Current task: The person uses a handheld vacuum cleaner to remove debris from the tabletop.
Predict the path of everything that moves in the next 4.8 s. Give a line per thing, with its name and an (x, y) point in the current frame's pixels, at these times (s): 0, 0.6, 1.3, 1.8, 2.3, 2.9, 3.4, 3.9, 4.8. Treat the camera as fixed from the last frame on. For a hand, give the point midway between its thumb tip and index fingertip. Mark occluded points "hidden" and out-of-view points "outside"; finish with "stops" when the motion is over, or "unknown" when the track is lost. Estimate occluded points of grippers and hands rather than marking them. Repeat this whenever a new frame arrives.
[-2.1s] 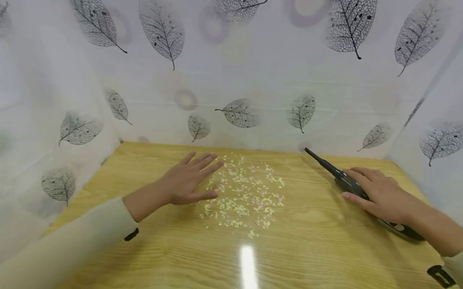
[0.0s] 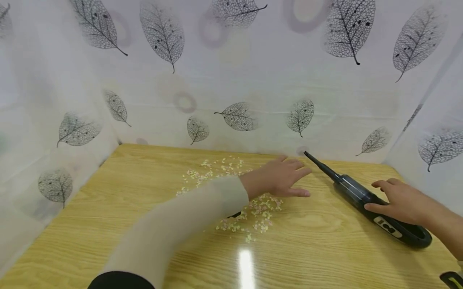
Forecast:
black handheld vacuum cleaner: (364, 200) (364, 200) (362, 199) (361, 200) (357, 197) (352, 191) (343, 178) (340, 178) (345, 175)
left hand: (312, 182) (333, 185) (331, 185) (326, 184) (321, 180) (319, 177) (312, 167) (306, 168) (310, 168)
right hand: (371, 197) (368, 203) (371, 206) (370, 205) (367, 206) (363, 190) (368, 183) (379, 190) (377, 184)

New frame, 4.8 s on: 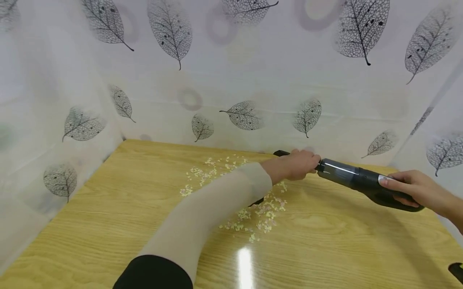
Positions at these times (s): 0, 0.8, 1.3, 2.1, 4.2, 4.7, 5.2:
black handheld vacuum cleaner: (354, 178) (358, 181) (362, 180) (359, 179) (341, 172) (341, 171) (336, 171)
left hand: (316, 169) (312, 176) (315, 179) (313, 173) (292, 169) (290, 163) (285, 166)

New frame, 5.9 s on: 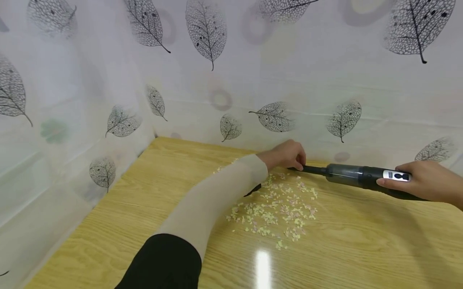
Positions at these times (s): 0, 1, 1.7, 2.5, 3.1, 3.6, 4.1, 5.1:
black handheld vacuum cleaner: (362, 177) (342, 170) (330, 166) (319, 163) (315, 159) (312, 158) (312, 157) (301, 156)
left hand: (304, 168) (290, 163) (282, 159) (272, 159) (267, 159) (267, 160) (266, 159) (257, 159)
right hand: (387, 182) (365, 177) (352, 172) (341, 170) (337, 164) (332, 160) (333, 158) (323, 157)

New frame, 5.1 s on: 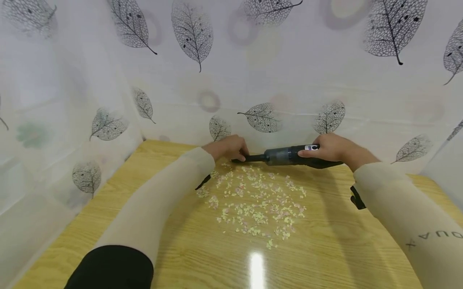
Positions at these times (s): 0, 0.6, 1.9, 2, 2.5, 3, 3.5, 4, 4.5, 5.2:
black handheld vacuum cleaner: (289, 156) (288, 156) (304, 156) (305, 157) (316, 157) (325, 160) (325, 160) (321, 161) (314, 160) (307, 160)
left hand: (247, 159) (245, 161) (259, 162) (261, 162) (271, 162) (278, 164) (278, 167) (274, 168) (268, 168) (261, 167)
right hand: (310, 156) (306, 157) (323, 157) (325, 157) (336, 156) (347, 161) (346, 161) (342, 162) (335, 162) (327, 162)

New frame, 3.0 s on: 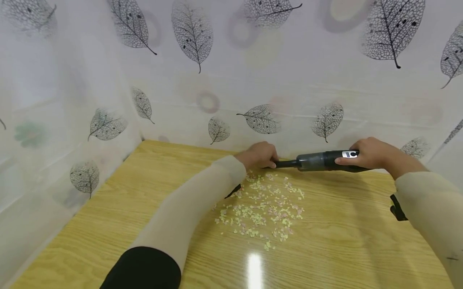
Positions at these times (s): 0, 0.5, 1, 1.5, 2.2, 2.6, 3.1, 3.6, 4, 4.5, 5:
black handheld vacuum cleaner: (323, 161) (324, 162) (320, 162) (312, 162) (306, 161) (300, 162) (295, 161) (290, 161) (287, 160) (281, 159) (279, 159)
left hand: (277, 165) (276, 168) (272, 169) (266, 169) (260, 168) (255, 169) (249, 169) (246, 170) (243, 168) (238, 166) (235, 165)
right hand: (345, 163) (344, 163) (340, 163) (333, 164) (325, 164) (320, 163) (315, 164) (311, 164) (307, 163) (302, 162) (299, 162)

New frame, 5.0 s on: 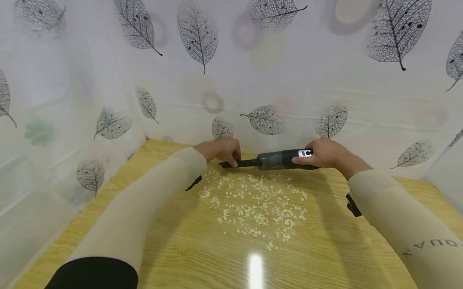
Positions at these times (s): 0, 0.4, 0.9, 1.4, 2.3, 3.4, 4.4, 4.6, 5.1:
black handheld vacuum cleaner: (282, 160) (278, 160) (275, 161) (273, 162) (283, 164) (295, 164) (304, 163) (307, 163) (314, 161)
left hand: (238, 165) (235, 167) (233, 168) (232, 170) (241, 173) (248, 172) (256, 174) (259, 174) (266, 175)
right hand: (302, 163) (299, 163) (295, 164) (294, 164) (304, 166) (317, 165) (325, 165) (328, 165) (335, 162)

